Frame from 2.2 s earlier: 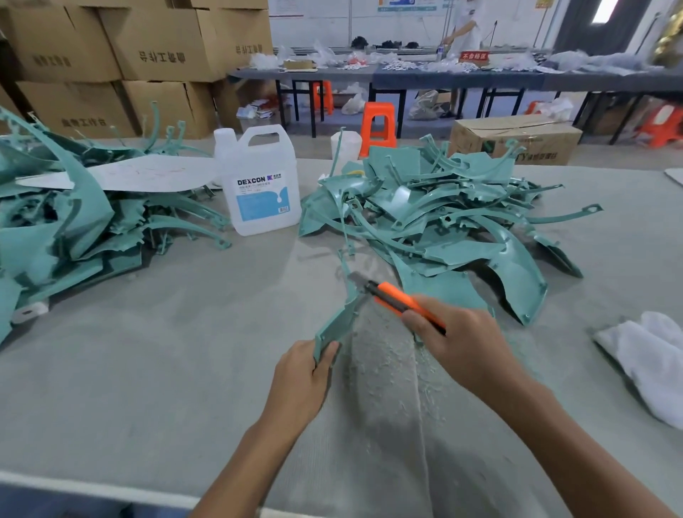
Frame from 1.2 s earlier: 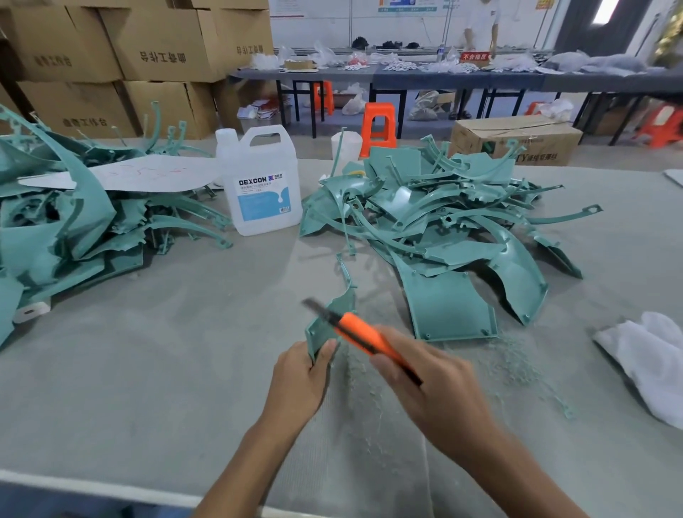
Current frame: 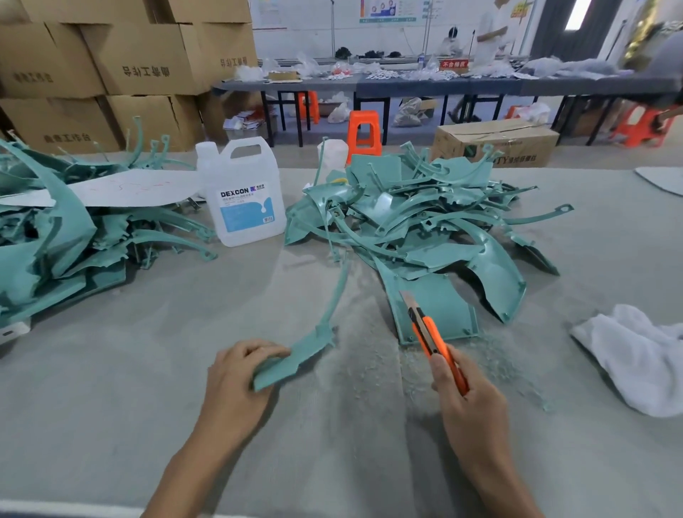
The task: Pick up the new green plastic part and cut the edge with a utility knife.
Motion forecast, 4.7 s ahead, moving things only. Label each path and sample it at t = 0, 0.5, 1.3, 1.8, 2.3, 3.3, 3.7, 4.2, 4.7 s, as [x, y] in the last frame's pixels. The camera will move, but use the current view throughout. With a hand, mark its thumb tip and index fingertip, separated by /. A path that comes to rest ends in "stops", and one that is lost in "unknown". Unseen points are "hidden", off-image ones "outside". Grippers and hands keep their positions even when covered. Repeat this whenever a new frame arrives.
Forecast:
green plastic part: [302, 350] [315, 371] [331, 361] [330, 364] [330, 365] [332, 351] [337, 355] stops
orange utility knife: [432, 340] [420, 338] [406, 398] [406, 392] [407, 391] [421, 377] [416, 390] [410, 399] [415, 393]
left hand: [276, 378]/[285, 353] [334, 392]/[310, 354] [352, 400]/[316, 331] [350, 399]/[313, 333] [352, 400]/[315, 333] [356, 390]/[335, 352] [357, 397]/[318, 337] stops
right hand: [437, 362]/[430, 352] [421, 345]/[419, 336] [416, 417]/[414, 390] [416, 413]/[413, 393] [418, 408]/[416, 387] [426, 400]/[425, 381] [421, 409]/[424, 399] [421, 422]/[422, 407] [424, 411]/[425, 399]

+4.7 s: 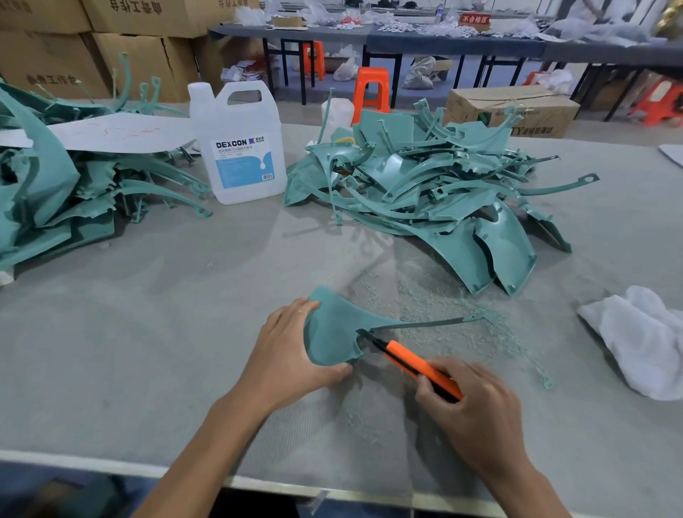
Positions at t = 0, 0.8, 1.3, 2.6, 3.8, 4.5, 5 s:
green plastic part: [334, 325] [340, 327] [360, 331] [363, 331] [276, 343] [259, 353] [259, 354]
orange utility knife: [415, 364] [417, 352] [421, 350] [488, 300] [496, 341] [462, 333] [441, 331]
left hand: [351, 369]/[317, 298] [366, 362]/[321, 309] [388, 357]/[346, 302] [392, 358]/[345, 303] [387, 277]/[386, 255] [386, 300]/[391, 297] [385, 297]/[389, 299]
right hand: [424, 383]/[425, 371] [427, 370]/[432, 364] [426, 376]/[431, 356] [482, 316]/[494, 318] [491, 363]/[501, 354] [461, 356]/[467, 345] [443, 353]/[448, 344]

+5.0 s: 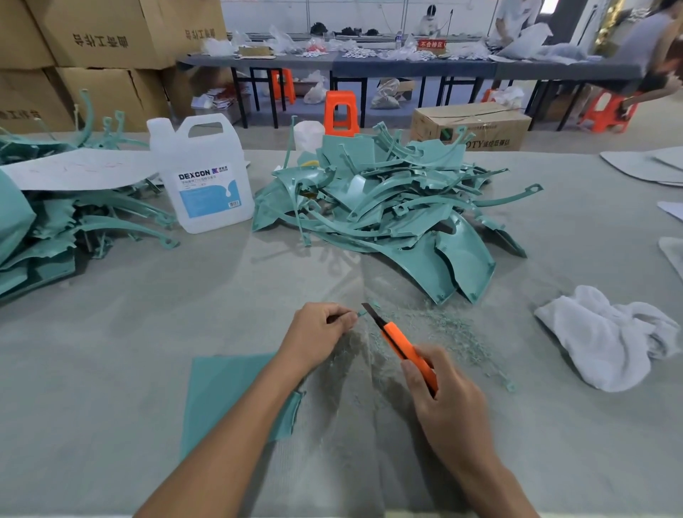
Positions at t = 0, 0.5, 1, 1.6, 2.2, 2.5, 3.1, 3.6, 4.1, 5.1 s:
green plastic part: [228, 385] [229, 387] [271, 415] [273, 432] [267, 432] [271, 355] [360, 331] [306, 323] [300, 344] [301, 356]
orange utility knife: [404, 345] [421, 338] [431, 335] [430, 338] [430, 341] [427, 338] [428, 336] [428, 332] [366, 380] [417, 302]
left hand: [353, 315]/[357, 317] [352, 315]/[356, 318] [342, 300]/[343, 303] [286, 281]/[299, 297] [298, 360]/[283, 353] [258, 277]/[253, 284] [364, 370]/[332, 317] [291, 358]/[301, 307] [293, 370]/[286, 328] [280, 386]/[281, 340]
right hand: [407, 367]/[413, 357] [417, 356]/[424, 354] [431, 352]/[432, 347] [428, 353]/[430, 346] [429, 353]/[430, 346] [428, 353]/[432, 344] [428, 353]/[432, 344] [436, 351]/[429, 342] [381, 403]/[369, 377] [422, 305]/[427, 318]

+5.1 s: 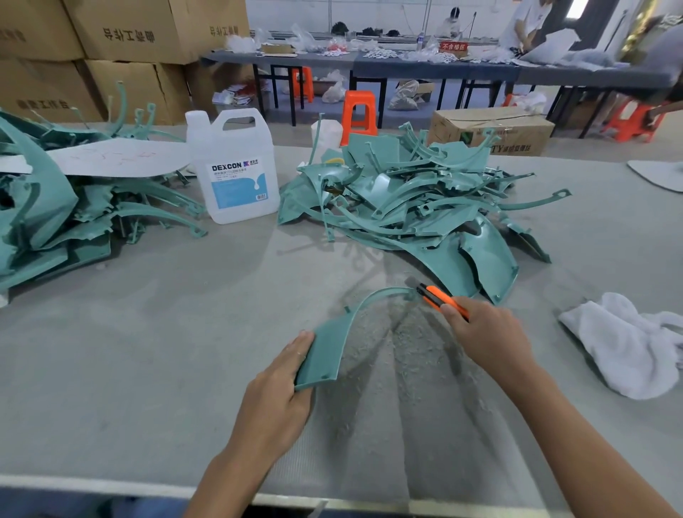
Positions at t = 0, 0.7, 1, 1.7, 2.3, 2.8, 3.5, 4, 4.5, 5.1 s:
green plastic part: [328, 346] [302, 333] [312, 330] [300, 340] [296, 316] [294, 310] [313, 332] [321, 340] [322, 343] [346, 370]
orange utility knife: [441, 300] [361, 357] [381, 300] [346, 342] [341, 314] [423, 275] [402, 284] [442, 288] [446, 314] [474, 342]
left hand: [307, 373]/[309, 329] [297, 342]/[295, 336] [302, 345]/[308, 327] [301, 345]/[312, 336] [290, 336]/[289, 356] [287, 334]/[290, 357] [306, 347]/[307, 324] [307, 362]/[307, 325] [315, 370]/[308, 337] [346, 435]/[327, 350]
right hand: [447, 303]/[450, 317] [375, 379]/[361, 360] [389, 314]/[387, 295] [362, 359]/[349, 333] [353, 329]/[351, 305] [428, 289]/[426, 287] [412, 291]/[408, 293] [448, 289]/[447, 297] [451, 321]/[457, 328] [483, 359]/[479, 362]

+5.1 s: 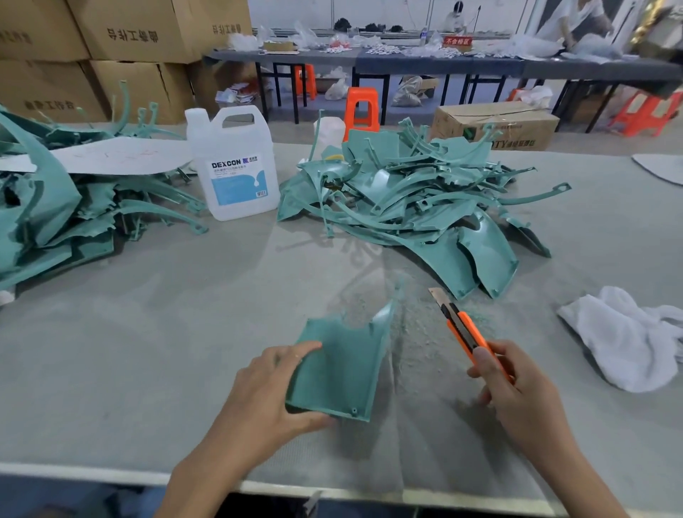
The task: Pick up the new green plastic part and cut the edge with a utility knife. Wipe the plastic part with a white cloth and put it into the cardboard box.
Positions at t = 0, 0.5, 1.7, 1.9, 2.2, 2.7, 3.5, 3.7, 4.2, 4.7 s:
green plastic part: [341, 363] [263, 304] [360, 288] [360, 288] [359, 290] [360, 293] [340, 314] [347, 325] [343, 281] [327, 293]
orange utility knife: [470, 335] [463, 342] [416, 347] [413, 349] [407, 348] [456, 349] [473, 374] stops
white cloth: [624, 336] [624, 336] [624, 336] [624, 336] [624, 336] [624, 336] [624, 322] [614, 326] [391, 283] [408, 316]
left hand: [341, 426]/[323, 343] [282, 344]/[233, 270] [368, 241]/[344, 267] [368, 243]/[335, 265] [331, 247]/[330, 267] [331, 252]/[330, 270] [334, 296]/[301, 313] [341, 321]/[344, 313] [345, 284]/[354, 266] [315, 290]/[323, 273]
right hand: [479, 353]/[475, 355] [473, 359]/[464, 355] [409, 359]/[391, 340] [409, 364]/[390, 348] [405, 361]/[385, 348] [454, 353]/[450, 351] [588, 329]/[606, 311] [587, 330]/[599, 342] [390, 305]/[407, 261] [425, 332]/[421, 317]

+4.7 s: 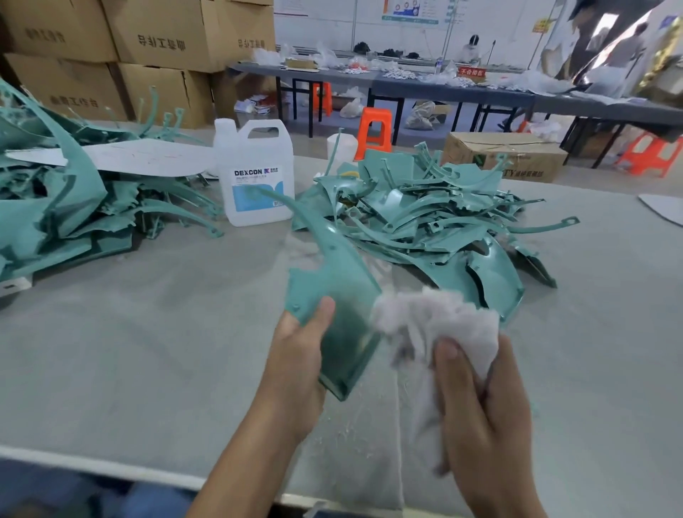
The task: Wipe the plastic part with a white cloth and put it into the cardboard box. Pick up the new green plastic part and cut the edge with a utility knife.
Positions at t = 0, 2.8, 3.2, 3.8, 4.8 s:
green plastic part: [344, 304] hidden [287, 337] hidden hidden
white cloth: [432, 331] hidden [384, 361] hidden [591, 381]

